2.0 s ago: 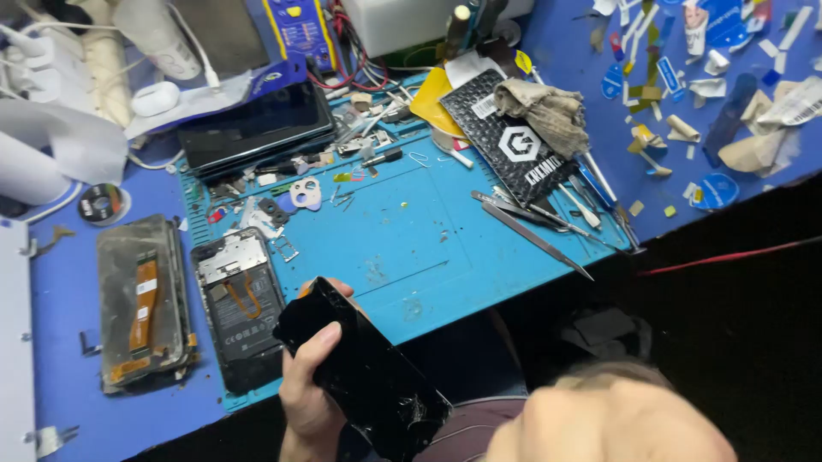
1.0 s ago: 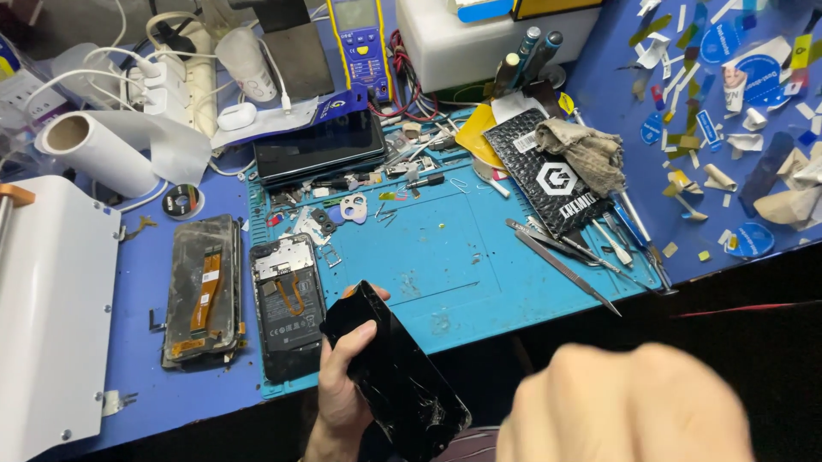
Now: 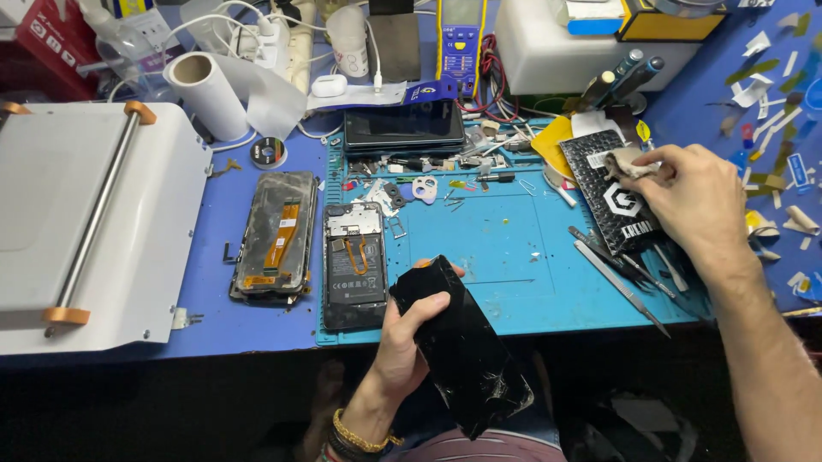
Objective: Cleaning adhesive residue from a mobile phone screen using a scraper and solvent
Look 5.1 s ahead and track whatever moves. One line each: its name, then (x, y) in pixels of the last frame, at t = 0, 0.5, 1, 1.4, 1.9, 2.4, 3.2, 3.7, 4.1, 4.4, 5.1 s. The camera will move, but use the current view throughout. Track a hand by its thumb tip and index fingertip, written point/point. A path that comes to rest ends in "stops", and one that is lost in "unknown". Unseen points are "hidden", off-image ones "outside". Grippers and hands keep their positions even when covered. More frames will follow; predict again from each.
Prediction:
cracked black phone screen: (461, 346) (458, 345) (448, 341) (428, 407) (421, 433) (426, 447) (443, 459) outside (426, 455) (447, 446) (460, 445)
dirty grey cloth: (636, 167) (745, 190) (689, 316) (535, 231) (792, 449) (735, 433) (628, 324) (615, 335) (604, 343) outside (623, 381)
left hand: (445, 296)/(457, 274) (445, 295)/(456, 274) (436, 296)/(450, 276) (417, 366)/(429, 345) (411, 395)/(429, 375) (416, 407)/(432, 388) (438, 418)/(450, 400) (423, 421)/(434, 400) (417, 411)/(430, 391) (442, 403)/(452, 386) (454, 400)/(462, 385)
right hand: (625, 182)/(639, 164) (802, 179)/(791, 212) (694, 314)/(697, 275) (532, 237)/(512, 217) (810, 423)/(812, 449) (725, 361)/(710, 393) (578, 314)/(636, 309) (579, 303)/(561, 301) (590, 325)/(605, 317) outside/(703, 461) (600, 379)/(586, 349)

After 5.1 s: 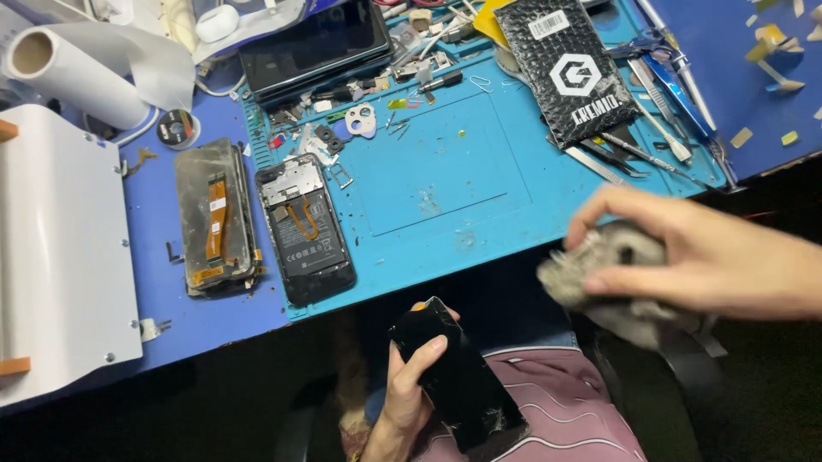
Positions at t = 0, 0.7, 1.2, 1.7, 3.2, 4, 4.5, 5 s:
cracked black phone screen: (459, 380) (435, 377) (437, 389) (432, 375) (408, 233) (435, 179) stops
dirty grey cloth: (616, 282) (720, 244) (818, 368) hidden (608, 49) stops
left hand: (443, 340)/(453, 321) (418, 336)/(429, 314) (417, 352)/(426, 330) (414, 349)/(419, 323) (396, 225)/(369, 183) (454, 208)/(389, 140) (457, 203)/(392, 138) (455, 204)/(396, 141)
right hand: (591, 284)/(574, 255) (705, 245)/(670, 248) (548, 167)/(545, 166) (787, 368)/(759, 397) (549, 184)/(554, 136) (494, 208)/(491, 115) (498, 213)/(496, 117) (499, 205)/(500, 110)

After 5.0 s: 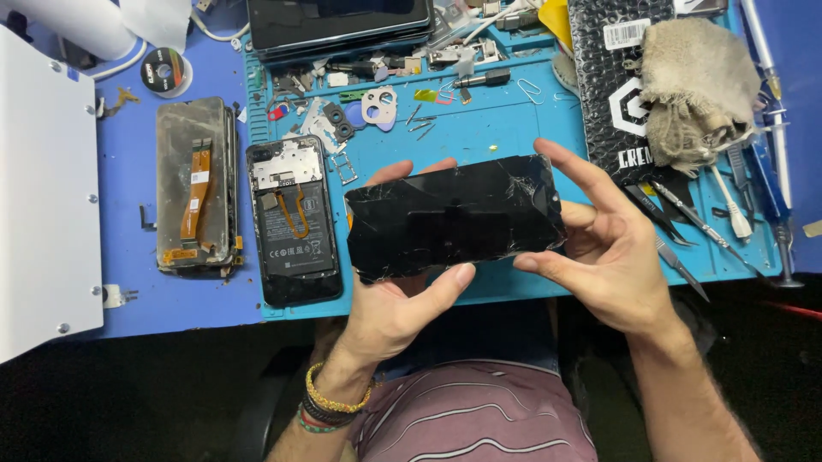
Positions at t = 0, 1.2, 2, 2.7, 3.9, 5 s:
cracked black phone screen: (455, 218) (532, 229) (443, 220) (462, 251) (451, 261) (469, 254)
left hand: (469, 266)/(415, 172) (407, 309)/(361, 276) (432, 374)/(446, 363) (455, 382)/(474, 368) (402, 332)/(419, 313) (435, 405)/(439, 384)
right hand: (518, 260)/(545, 144) (592, 278)/(532, 190) (473, 287)/(465, 182) (503, 291)/(459, 233) (484, 306)/(454, 261) (695, 216)/(713, 203)

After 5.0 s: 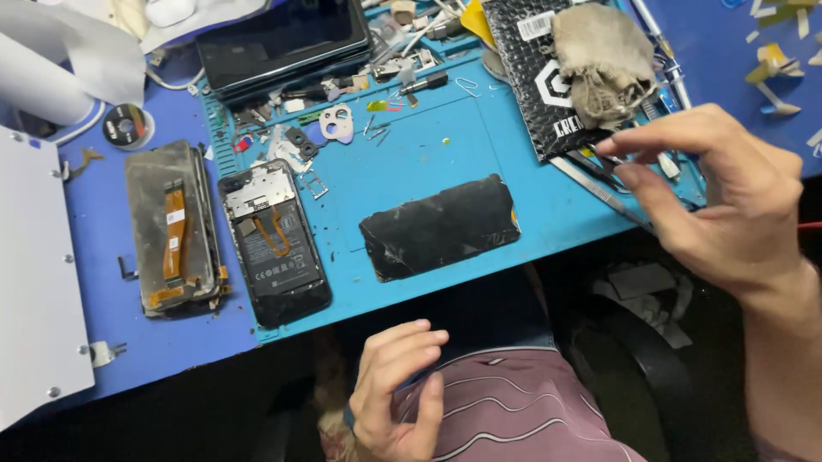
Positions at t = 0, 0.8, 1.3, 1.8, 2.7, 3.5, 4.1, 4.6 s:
cracked black phone screen: (439, 228) (440, 213) (420, 164) (455, 188) (429, 224) (444, 228) (451, 228) (452, 227)
left hand: (435, 371)/(436, 351) (420, 224)/(449, 194) (454, 176)/(437, 120) (429, 201)/(443, 187) (443, 262)/(442, 260) (450, 269)/(441, 226) (462, 263)/(451, 219) (469, 264)/(449, 221)
right hand: (619, 155)/(628, 139) (583, 203)/(576, 194) (507, 165)/(504, 108) (462, 179)/(476, 172) (505, 239)/(490, 234) (508, 261)/(504, 250) (519, 251)/(514, 240) (528, 239)/(520, 227)

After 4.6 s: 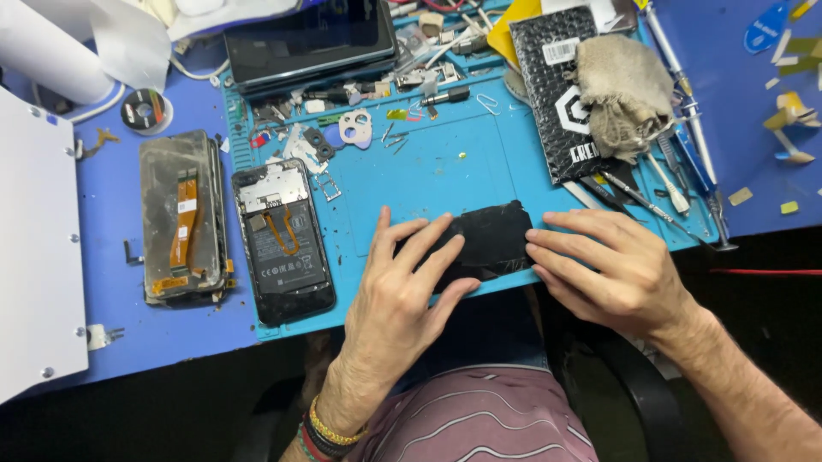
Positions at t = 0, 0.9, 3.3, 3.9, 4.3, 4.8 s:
dirty grey cloth: (624, 95) (624, 95) (397, 364) (463, 390) (448, 405) (383, 403)
clear spray bottle: hidden outside outside (512, 379) (512, 459) (496, 417)
left hand: (477, 282)/(462, 238) (473, 295)/(456, 244) (363, 365)/(389, 363) (501, 454)/(507, 450) (457, 437)/(461, 404) (350, 450)/(336, 429)
right hand: (538, 263)/(531, 251) (653, 63)/(650, 32) outside/(372, 395) (482, 386)/(472, 382) (474, 448)/(453, 396) (453, 365)/(454, 328)

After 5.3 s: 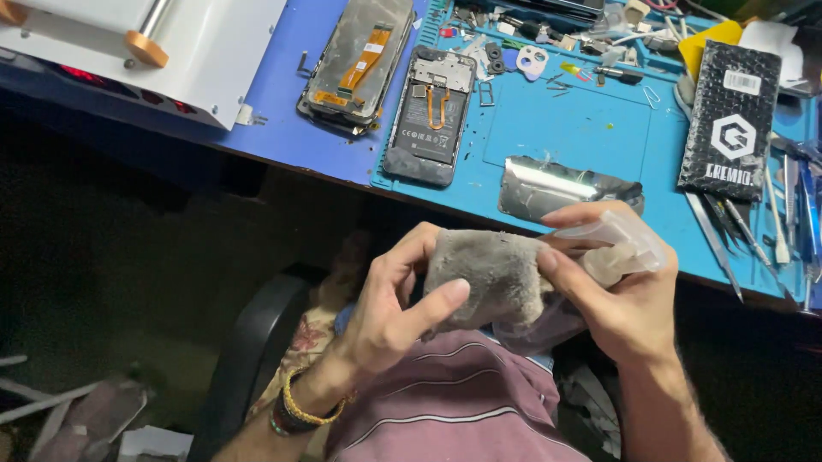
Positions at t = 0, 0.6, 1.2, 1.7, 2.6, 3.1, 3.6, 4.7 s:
dirty grey cloth: (485, 278) (379, 251) (354, 240) (350, 230) hidden hidden (398, 234) (588, 339)
clear spray bottle: (584, 285) (493, 346) (395, 303) (399, 274) outside outside outside hidden
left hand: (459, 286)/(460, 278) (348, 247)/(351, 224) (311, 245)/(338, 209) (305, 238)/(331, 204) unknown
right hand: (542, 253)/(553, 223) (545, 343)/(485, 282) (416, 288)/(398, 280) (429, 254)/(403, 228) outside outside (318, 79)/(322, 64) (626, 316)/(611, 320)

